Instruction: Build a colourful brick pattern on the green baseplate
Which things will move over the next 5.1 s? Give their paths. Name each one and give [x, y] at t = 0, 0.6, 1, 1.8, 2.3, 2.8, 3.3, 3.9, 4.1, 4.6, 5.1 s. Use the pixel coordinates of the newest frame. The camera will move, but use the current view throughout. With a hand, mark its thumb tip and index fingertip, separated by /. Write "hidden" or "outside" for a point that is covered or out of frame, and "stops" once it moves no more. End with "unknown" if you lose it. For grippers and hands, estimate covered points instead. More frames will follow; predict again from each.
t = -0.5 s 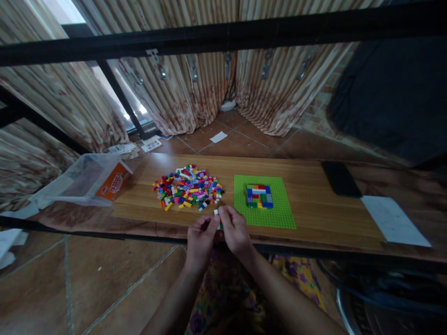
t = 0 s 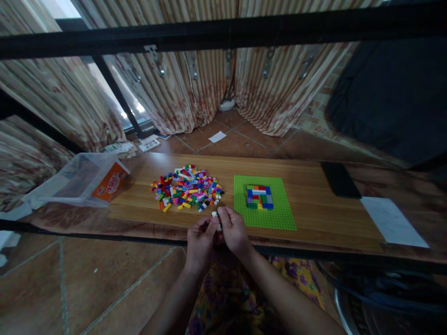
long white brick: [215, 216] [199, 209] [195, 210] [255, 216] [261, 199] [262, 201] [261, 200] [260, 198] [260, 198] [260, 202] [260, 202]
left hand: [220, 218]/[219, 225] [204, 213]/[202, 217] [201, 214]/[199, 214] [260, 219]/[257, 221] [258, 208]/[257, 200] [262, 212]/[267, 202] [264, 213]/[267, 202] [261, 213]/[260, 201] [260, 214]/[259, 201] [245, 223]/[246, 211] [186, 197]/[187, 194]
right hand: [219, 207]/[218, 220] [204, 182]/[206, 186] [199, 179]/[201, 183] [255, 226]/[253, 210] [262, 208]/[258, 195] [264, 208]/[258, 193] [265, 199]/[269, 187] [264, 199]/[267, 187] [264, 199]/[267, 187] [278, 199]/[277, 194] [289, 201]/[286, 198]

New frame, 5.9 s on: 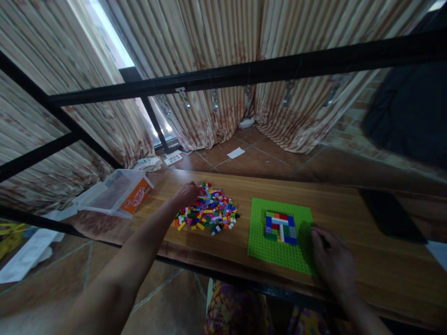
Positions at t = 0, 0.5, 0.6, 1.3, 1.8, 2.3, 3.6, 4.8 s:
long red brick: hidden hidden hidden hidden [199, 189] [200, 186] [278, 226] [277, 228]
left hand: [196, 196]/[200, 197] [189, 199]/[196, 198] [191, 198]/[196, 198] [204, 193]/[201, 187] [199, 196]/[198, 192] [202, 191]/[202, 187] [276, 229]/[279, 224] [244, 245]/[249, 242]

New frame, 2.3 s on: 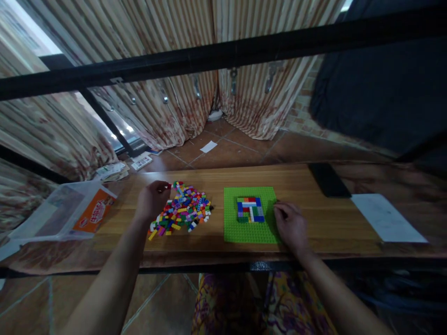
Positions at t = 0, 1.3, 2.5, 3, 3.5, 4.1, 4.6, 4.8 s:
long red brick: [168, 187] [247, 210] stops
pale grey-blue brick: hidden hidden hidden hidden hidden hidden [188, 195] [233, 213]
left hand: [171, 192]/[171, 188] [246, 214]/[248, 208] [218, 235]/[223, 231] [157, 232]/[157, 226] [154, 216]/[152, 204] [179, 193]/[178, 191] [190, 199]/[193, 195] [229, 218]/[233, 212]

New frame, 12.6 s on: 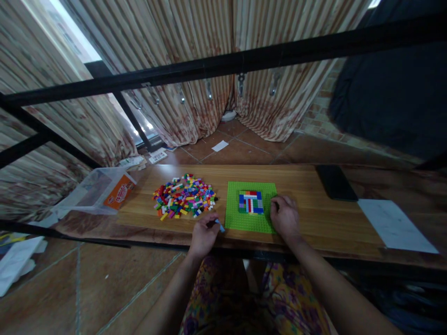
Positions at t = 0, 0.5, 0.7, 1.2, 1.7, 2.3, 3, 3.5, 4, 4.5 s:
long light blue brick: [221, 226] [215, 222] [210, 219] [194, 199] [198, 203] stops
small orange brick: hidden hidden hidden hidden hidden hidden [153, 212] [162, 217] [228, 213] [241, 204]
left hand: [219, 224]/[219, 216] [213, 216]/[213, 213] [207, 213]/[207, 212] [194, 202]/[191, 197] [159, 222]/[154, 216] [175, 218]/[171, 212] [160, 214]/[153, 210] [169, 216]/[164, 211] [227, 216]/[228, 211] [237, 207]/[241, 195]

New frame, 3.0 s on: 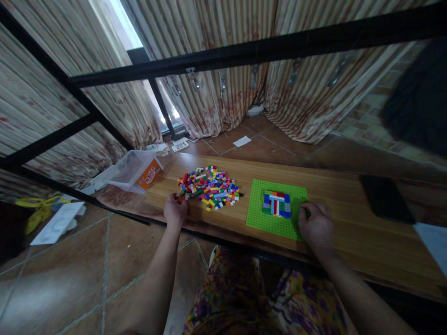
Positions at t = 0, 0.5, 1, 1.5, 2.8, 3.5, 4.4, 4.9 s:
small orange brick: [177, 196] [186, 202] [252, 210] [266, 203] [266, 202] hidden hidden [266, 204]
left hand: [183, 200]/[177, 194] [192, 202]/[187, 197] [251, 212]/[252, 207] [261, 205]/[266, 194] [267, 202]/[259, 194] [267, 203]/[261, 197] [271, 206]/[264, 200] [262, 202]/[264, 202]

